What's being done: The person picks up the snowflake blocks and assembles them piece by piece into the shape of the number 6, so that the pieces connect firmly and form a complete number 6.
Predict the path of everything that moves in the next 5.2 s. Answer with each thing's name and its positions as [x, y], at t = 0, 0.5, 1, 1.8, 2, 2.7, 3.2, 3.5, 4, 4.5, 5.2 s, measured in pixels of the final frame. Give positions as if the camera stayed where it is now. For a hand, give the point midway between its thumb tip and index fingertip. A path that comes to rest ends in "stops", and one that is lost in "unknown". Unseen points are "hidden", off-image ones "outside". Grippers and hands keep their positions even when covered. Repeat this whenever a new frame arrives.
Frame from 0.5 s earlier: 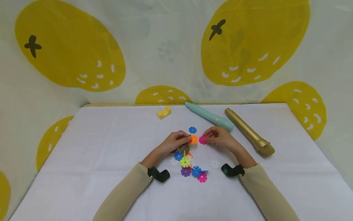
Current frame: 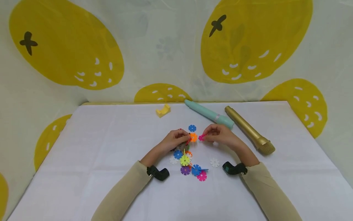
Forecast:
white snowflake block: [215, 162] [215, 162] [215, 162] [215, 162] [215, 162] [215, 162] [209, 151] [208, 149] [206, 138] [204, 137] [202, 135]
right hand: [207, 137] [204, 139] [203, 137] [201, 139] [202, 140] [213, 155] [212, 153] [211, 148] [210, 136] [208, 134] [205, 133]

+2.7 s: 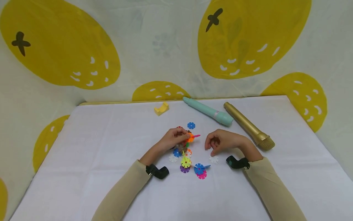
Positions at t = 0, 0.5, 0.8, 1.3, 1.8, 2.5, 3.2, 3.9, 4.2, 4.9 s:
pink snowflake block: [196, 136] [196, 136] [196, 136] [196, 135] [196, 135] [195, 134] [194, 134] [191, 132] [192, 133] [188, 134]
white snowflake block: [214, 159] [208, 149] [207, 146] [205, 136] [203, 134] [201, 132] [200, 133] [196, 130] [197, 131] [193, 130]
blue snowflake block: [191, 125] [191, 125] [191, 125] [191, 125] [191, 125] [191, 125] [191, 125] [191, 125] [192, 127] [198, 130]
right hand: [212, 153] [211, 150] [210, 145] [209, 133] [207, 132] [204, 131] [203, 128] [199, 124] [201, 126] [203, 132]

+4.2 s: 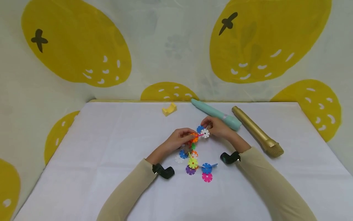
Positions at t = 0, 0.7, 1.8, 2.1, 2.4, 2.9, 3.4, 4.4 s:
orange snowflake block: [195, 138] [192, 140] [190, 145] [190, 146] [190, 146] [188, 147] stops
pink snowflake block: [200, 135] [196, 136] [194, 139] [194, 140] [193, 140] [192, 140] stops
white snowflake block: [205, 133] [200, 133] [198, 135] [198, 136] [198, 135] [195, 135] stops
blue snowflake block: [200, 129] [206, 133] [204, 134] [203, 135] [202, 134] [201, 134] [198, 133] [198, 133]
right hand: [208, 129] [211, 135] [209, 134] [209, 136] [207, 135] [209, 136] [205, 136] [200, 136]

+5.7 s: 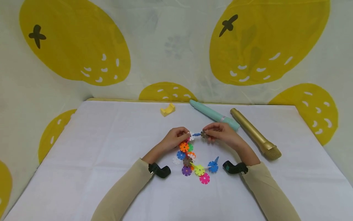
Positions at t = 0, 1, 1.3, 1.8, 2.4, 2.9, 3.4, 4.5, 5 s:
multicolored chain of snowflake blocks: [188, 161] [188, 163] [187, 164] [189, 162] [187, 168] stops
orange snowflake block: [184, 147] [184, 149] [183, 150] [184, 147] [179, 156] stops
pink snowflake block: [187, 141] hidden hidden [187, 141] [180, 150] stops
white snowflake block: [191, 136] [190, 139] [190, 141] [191, 136] [183, 143] stops
blue snowflake block: [196, 134] [196, 137] [195, 138] [195, 133] [189, 139] stops
gray-brown snowflake block: [204, 134] [202, 137] [202, 137] [202, 133] [194, 136] stops
green snowflake block: [190, 147] [190, 147] [190, 147] [190, 147] [190, 147] [190, 147] [190, 147] [200, 139] [201, 137]
right hand: [209, 132] [206, 133] [206, 135] [205, 130] [200, 135] [199, 142] [197, 146] [204, 140] [204, 138]

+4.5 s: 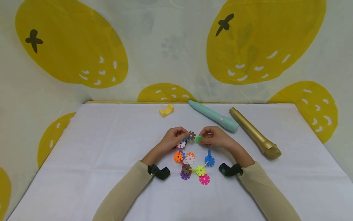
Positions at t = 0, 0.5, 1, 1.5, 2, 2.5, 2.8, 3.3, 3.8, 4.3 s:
green snowflake block: [199, 139] [200, 137] [197, 136] stops
white snowflake block: [190, 159] [190, 159] [190, 159] [190, 159] [190, 159] [191, 157] [197, 151] [200, 143] [203, 134] [203, 133]
right hand: [203, 141] [203, 138] [202, 138] [203, 140] [196, 156] [196, 157] [200, 153] [204, 142] [208, 133] [208, 132]

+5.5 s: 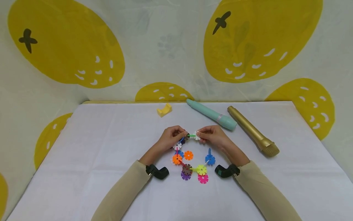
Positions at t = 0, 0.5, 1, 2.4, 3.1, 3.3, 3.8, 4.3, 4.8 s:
multicolored chain of snowflake blocks: [187, 169] [188, 169] [191, 173] [191, 173] [193, 173] [192, 173] [193, 173] [194, 174] [197, 177]
orange snowflake block: [177, 160] [178, 159] [178, 167] [179, 167] [180, 168] [180, 168] [181, 168] [181, 170] [183, 175]
pink snowflake block: [177, 152] [177, 153] [176, 160] [176, 161] [178, 161] [178, 161] [177, 161] [178, 163] [179, 168]
white snowflake block: [177, 146] [177, 146] [174, 153] [175, 153] [175, 154] [175, 154] [174, 154] [174, 156] [175, 162]
blue snowflake block: [181, 141] [180, 140] [177, 147] [177, 146] [177, 147] [177, 147] [177, 147] [177, 149] [175, 154]
gray-brown snowflake block: [186, 137] [184, 137] [182, 143] [182, 142] [181, 142] [181, 142] [181, 143] [180, 144] [177, 149]
green snowflake block: [192, 136] [190, 132] [186, 138] [185, 137] [185, 137] [185, 137] [184, 137] [184, 139] [181, 143]
white snowflake block: [197, 136] [195, 131] [191, 136] [190, 134] [190, 134] [190, 134] [190, 134] [189, 136] [186, 139]
orange snowflake block: [189, 155] [189, 155] [189, 155] [193, 153] [198, 136] [197, 136] [197, 134] [195, 136] [193, 138]
right hand: [201, 134] [201, 129] [198, 135] [197, 150] [204, 136] [203, 135] [203, 135] [200, 136] [200, 137]

